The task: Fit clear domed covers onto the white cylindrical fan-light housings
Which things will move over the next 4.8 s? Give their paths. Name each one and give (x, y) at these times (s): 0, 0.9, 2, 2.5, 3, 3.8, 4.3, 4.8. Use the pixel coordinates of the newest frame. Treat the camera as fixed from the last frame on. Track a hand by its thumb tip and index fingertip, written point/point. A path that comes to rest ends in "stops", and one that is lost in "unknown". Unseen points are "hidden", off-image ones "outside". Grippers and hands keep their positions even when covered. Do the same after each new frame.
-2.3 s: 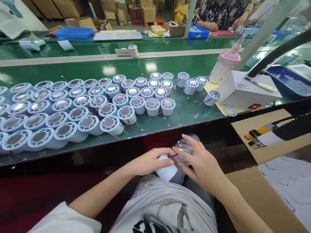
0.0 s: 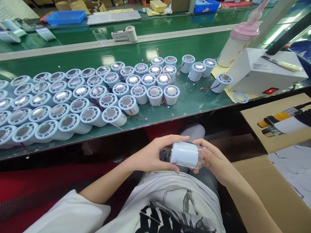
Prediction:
clear domed cover: (190, 156) (203, 155) (155, 193) (167, 177) (182, 163) (168, 157) (165, 158) (161, 160)
white cylindrical housing: (185, 155) (167, 151) hidden hidden hidden hidden hidden hidden
white cylindrical housing: (128, 105) (128, 105) (128, 105) (128, 105) (110, 134) (108, 152) (68, 156) (103, 151)
white cylindrical housing: (114, 116) (114, 116) (114, 116) (114, 116) (114, 116) (100, 124) (90, 128) (94, 120)
left hand: (181, 176)/(191, 139) (170, 171)/(169, 140) outside (111, 140)/(102, 136) (113, 141)/(98, 130) (106, 136)/(107, 138) (64, 126)/(84, 126) (162, 99)/(157, 100)
right hand: (199, 147)/(190, 148) (216, 152)/(204, 146) (156, 187)/(154, 186) (176, 171)/(168, 174) (188, 158)/(183, 166) (172, 154)/(167, 158) (168, 156)/(164, 159) (164, 159)/(160, 162)

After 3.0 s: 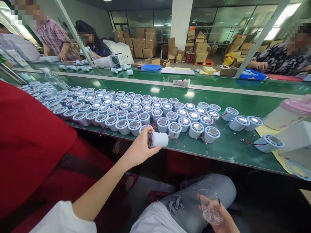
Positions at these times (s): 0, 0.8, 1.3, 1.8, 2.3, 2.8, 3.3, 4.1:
clear domed cover: (210, 206) (197, 188) (193, 188) (187, 188) (189, 190) (201, 180) (221, 192) (232, 202)
white cylindrical housing: (159, 140) (154, 152) (143, 141) (146, 151) (149, 146) (176, 189) (207, 183) (225, 196)
white cylindrical housing: (146, 130) (154, 130) (152, 130) (154, 126) (155, 122) stops
left hand: (161, 146)/(154, 133) (160, 140)/(157, 142) (154, 124)/(157, 128) (209, 130)/(205, 130) (148, 136)/(150, 140) (191, 183)/(190, 190) (215, 206)/(214, 180) (223, 216)/(230, 180)
right hand: (219, 204)/(209, 211) (203, 186)/(194, 189) (198, 187)/(190, 189) (192, 187)/(185, 190) (193, 188)/(187, 190) (201, 189)/(188, 174) (215, 195)/(216, 200) (235, 221)/(234, 197)

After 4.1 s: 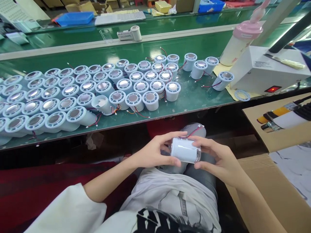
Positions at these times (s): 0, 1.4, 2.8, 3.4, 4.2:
clear domed cover: (190, 151) (192, 156) (191, 157) (209, 174) (228, 183)
white cylindrical housing: (184, 150) (186, 155) (190, 157) (208, 174) (227, 183)
left hand: (183, 167)/(188, 134) (179, 177)/(193, 141) (184, 176)/(193, 138) (196, 190)/(214, 155) (213, 194)/(231, 164)
right hand: (194, 164)/(192, 147) (201, 148)/(194, 146) (197, 171)/(194, 146) (222, 197)/(217, 156) (238, 204)/(234, 164)

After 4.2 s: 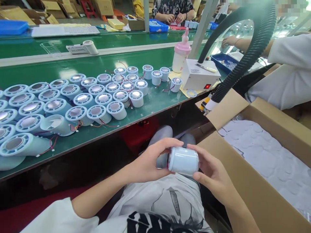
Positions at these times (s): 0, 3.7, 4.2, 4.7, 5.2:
white packing paper sheet: (267, 155) hidden outside stops
translucent plastic film: hidden (238, 144) (238, 144) (237, 142) (242, 137)
left hand: (177, 174)/(182, 146) (232, 124)/(236, 120) (233, 123)/(234, 121) unknown

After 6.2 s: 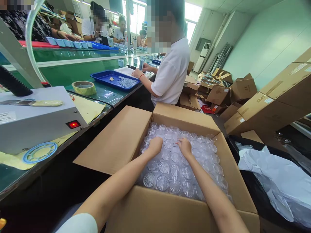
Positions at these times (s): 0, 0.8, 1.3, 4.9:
translucent plastic film: (177, 162) (177, 155) (176, 157) (183, 144)
left hand: (166, 142)/(164, 139) (162, 131)/(161, 132) (164, 130)/(163, 129) (188, 142)/(184, 134)
right hand: (176, 139)/(176, 138) (196, 132)/(197, 131) (185, 142)/(185, 141) unknown

